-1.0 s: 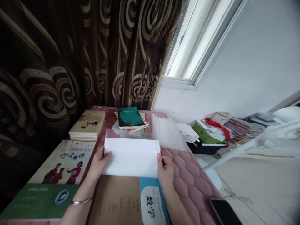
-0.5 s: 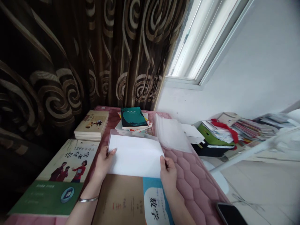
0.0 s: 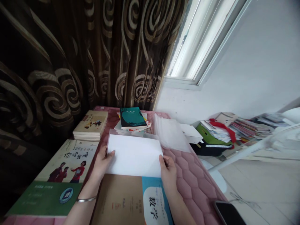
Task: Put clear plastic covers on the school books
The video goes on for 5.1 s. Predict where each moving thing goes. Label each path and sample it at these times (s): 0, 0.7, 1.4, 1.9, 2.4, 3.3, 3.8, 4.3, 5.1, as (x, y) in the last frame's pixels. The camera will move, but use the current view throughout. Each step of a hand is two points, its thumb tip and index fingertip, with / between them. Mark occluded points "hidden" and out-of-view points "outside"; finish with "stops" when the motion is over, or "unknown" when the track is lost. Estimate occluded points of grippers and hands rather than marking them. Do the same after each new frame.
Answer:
right hand: (160, 156)/(161, 159) (161, 155)/(162, 164) (161, 156)/(162, 165) (161, 157)/(163, 166) (160, 157)/(160, 161) (166, 157)/(164, 161) unknown

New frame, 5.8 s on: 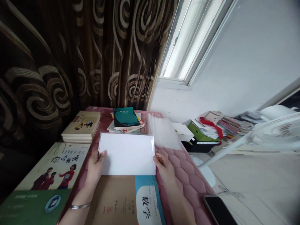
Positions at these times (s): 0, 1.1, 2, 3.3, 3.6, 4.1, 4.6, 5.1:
right hand: (155, 157)/(154, 156) (154, 156)/(155, 164) (153, 156)/(154, 163) (154, 156)/(153, 161) stops

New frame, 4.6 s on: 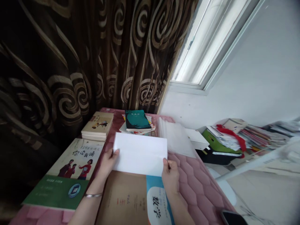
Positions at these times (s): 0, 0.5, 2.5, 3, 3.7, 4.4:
blue math textbook: (138, 175) (139, 175) (135, 187) stops
clear plastic book cover: (138, 167) (139, 167) (135, 180) stops
left hand: (119, 150)/(118, 153) (117, 151)/(117, 155) (143, 216)/(154, 201) (137, 171)/(132, 159) (135, 164)/(133, 152) (127, 157)/(123, 147)
right hand: (165, 159)/(166, 165) (167, 159)/(166, 164) (159, 165)/(159, 169) (159, 165)/(160, 168) (133, 157)/(135, 150) (146, 157)/(152, 151)

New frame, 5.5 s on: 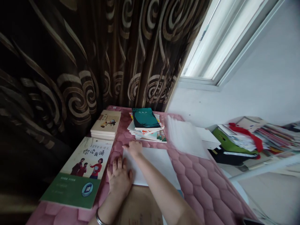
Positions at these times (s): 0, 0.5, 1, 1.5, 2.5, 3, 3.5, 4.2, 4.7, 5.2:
left hand: (127, 170)/(125, 160) (127, 170)/(124, 161) (127, 169)/(124, 159) (134, 170)/(135, 160) (175, 176)/(167, 161) (175, 176)/(167, 160) (175, 177)/(166, 161) (139, 157)/(137, 146) (137, 158)/(138, 148) (131, 155)/(127, 146)
right hand: (123, 145)/(130, 145) (122, 148)/(128, 149) (137, 156)/(140, 158) (164, 161)/(166, 165) (167, 157)/(171, 160) (167, 158)/(171, 162) (167, 153)/(166, 152) (173, 167)/(164, 162) (136, 154)/(138, 146) (160, 156)/(164, 149)

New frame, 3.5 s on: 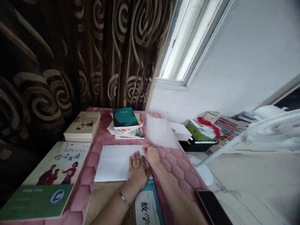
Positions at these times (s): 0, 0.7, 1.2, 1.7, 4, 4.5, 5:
clear plastic book cover: (124, 175) (124, 175) (124, 175) (124, 175) (125, 174) (122, 181) (118, 178)
left hand: (149, 169)/(143, 156) (118, 156)/(116, 146) (116, 158)/(117, 148) (109, 155)/(106, 147) (126, 146)/(124, 142) (103, 152)/(101, 151) (84, 173)/(79, 174)
right hand: (144, 149)/(144, 149) (148, 160)/(142, 158) (114, 153)/(117, 146) (137, 153)/(142, 146) unknown

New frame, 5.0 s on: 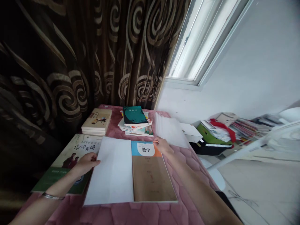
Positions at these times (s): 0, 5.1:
blue math textbook: (132, 169) (145, 170)
clear plastic book cover: (128, 169) (145, 170)
left hand: (100, 161)/(96, 161) (127, 156)/(127, 148)
right hand: (155, 142)/(153, 142) (161, 159)/(156, 151)

